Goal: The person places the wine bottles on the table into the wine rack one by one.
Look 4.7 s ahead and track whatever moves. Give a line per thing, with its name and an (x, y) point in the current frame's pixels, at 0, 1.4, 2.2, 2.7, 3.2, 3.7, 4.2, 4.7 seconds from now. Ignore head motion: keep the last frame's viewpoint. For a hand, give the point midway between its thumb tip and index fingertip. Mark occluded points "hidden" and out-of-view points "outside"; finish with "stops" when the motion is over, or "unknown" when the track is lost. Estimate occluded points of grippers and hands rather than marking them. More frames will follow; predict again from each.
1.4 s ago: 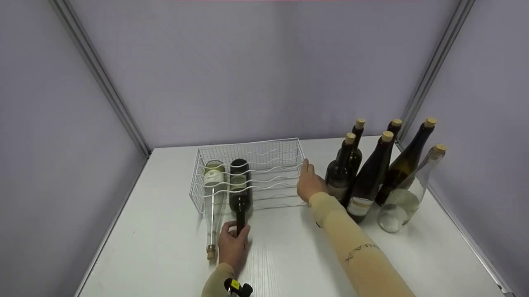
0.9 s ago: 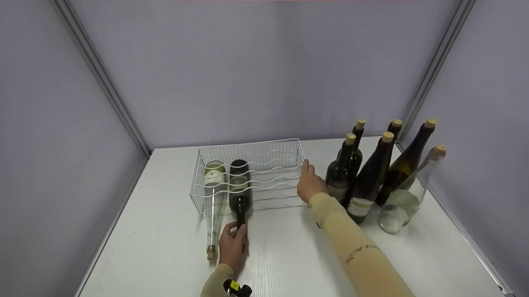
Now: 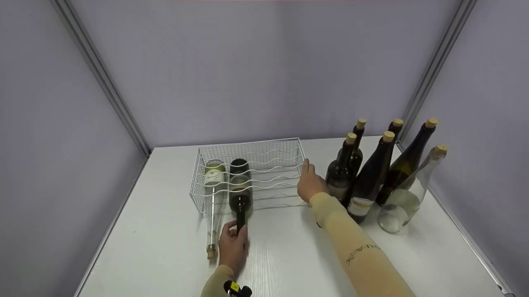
slender tapered brown wine bottle: (369, 183) (369, 183) (369, 183) (369, 183) (369, 182) (369, 182) (362, 191) (343, 199)
left hand: (241, 224) (241, 225) (241, 239) (227, 233) (222, 230) (218, 231) (219, 232) (223, 236)
right hand: (304, 169) (303, 167) (312, 198) (358, 203) (366, 199) (363, 196) (354, 205) (338, 212)

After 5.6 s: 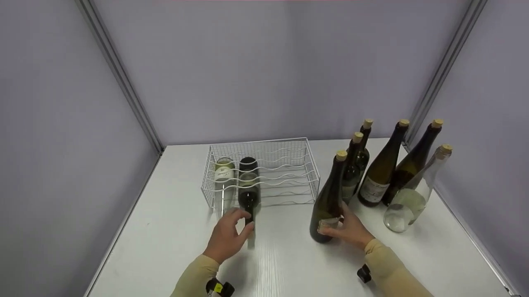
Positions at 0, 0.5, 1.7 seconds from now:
slender tapered brown wine bottle: (328, 201) (328, 201) (309, 203)
left hand: (251, 221) (253, 213) (259, 199)

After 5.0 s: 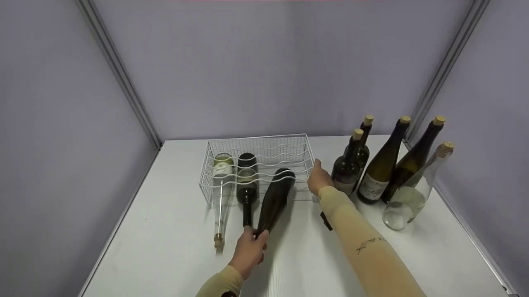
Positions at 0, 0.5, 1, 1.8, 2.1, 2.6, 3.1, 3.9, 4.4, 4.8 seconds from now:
slender tapered brown wine bottle: (274, 202) (282, 196) (281, 188) (272, 185) stops
left hand: (263, 233) (277, 226) (280, 218) (277, 214) (276, 218) (272, 217) (273, 221) (279, 229) (279, 230) (274, 224)

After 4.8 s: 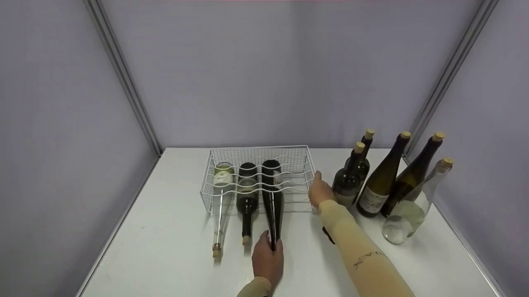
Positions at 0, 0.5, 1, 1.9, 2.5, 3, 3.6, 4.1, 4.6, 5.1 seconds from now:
slender tapered brown wine bottle: (273, 197) (270, 197) (270, 200) (270, 218) (270, 231) (272, 246) (272, 259) stops
left hand: (273, 235) (278, 237) (276, 237) (275, 240) (276, 238) (275, 245) (276, 264) (271, 275) (271, 275) (273, 262)
right hand: (314, 177) (314, 178) (313, 178) (310, 182) (340, 227) (347, 233) (350, 226) (350, 211) (347, 201) (350, 184)

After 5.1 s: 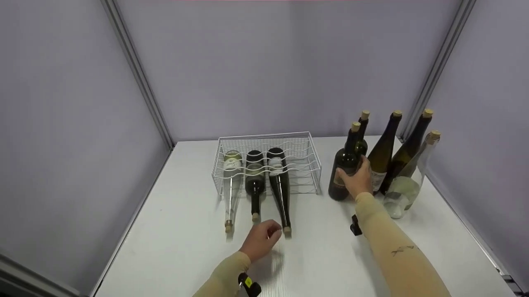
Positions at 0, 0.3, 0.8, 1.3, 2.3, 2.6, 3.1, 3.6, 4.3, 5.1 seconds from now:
dark green wine bottle with gold and grey label: (345, 166) (344, 166) (340, 175) (324, 185) (319, 177) (314, 184) (298, 188) (292, 191) (299, 187) (317, 197)
left hand: (280, 231) (276, 213) (273, 197) (289, 192) (300, 189) (306, 193) (291, 192) (283, 190) (262, 169) (262, 179)
right hand: (349, 162) (347, 159) (340, 167) (324, 177) (316, 170) (310, 179) (337, 157) (318, 195) (331, 208) (345, 219)

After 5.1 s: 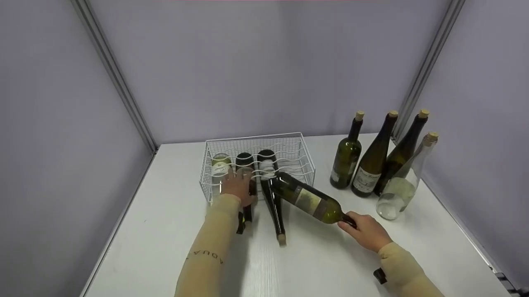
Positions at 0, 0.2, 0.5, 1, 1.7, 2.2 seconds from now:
dark green wine bottle with gold and grey label: (312, 202) (313, 205) (316, 206) (316, 204) (306, 195) (300, 186)
left hand: (253, 184) (253, 182) (260, 178) (261, 183) (262, 184) (263, 187)
right hand: (342, 224) (342, 227) (345, 228) (341, 227) (321, 223) (307, 210)

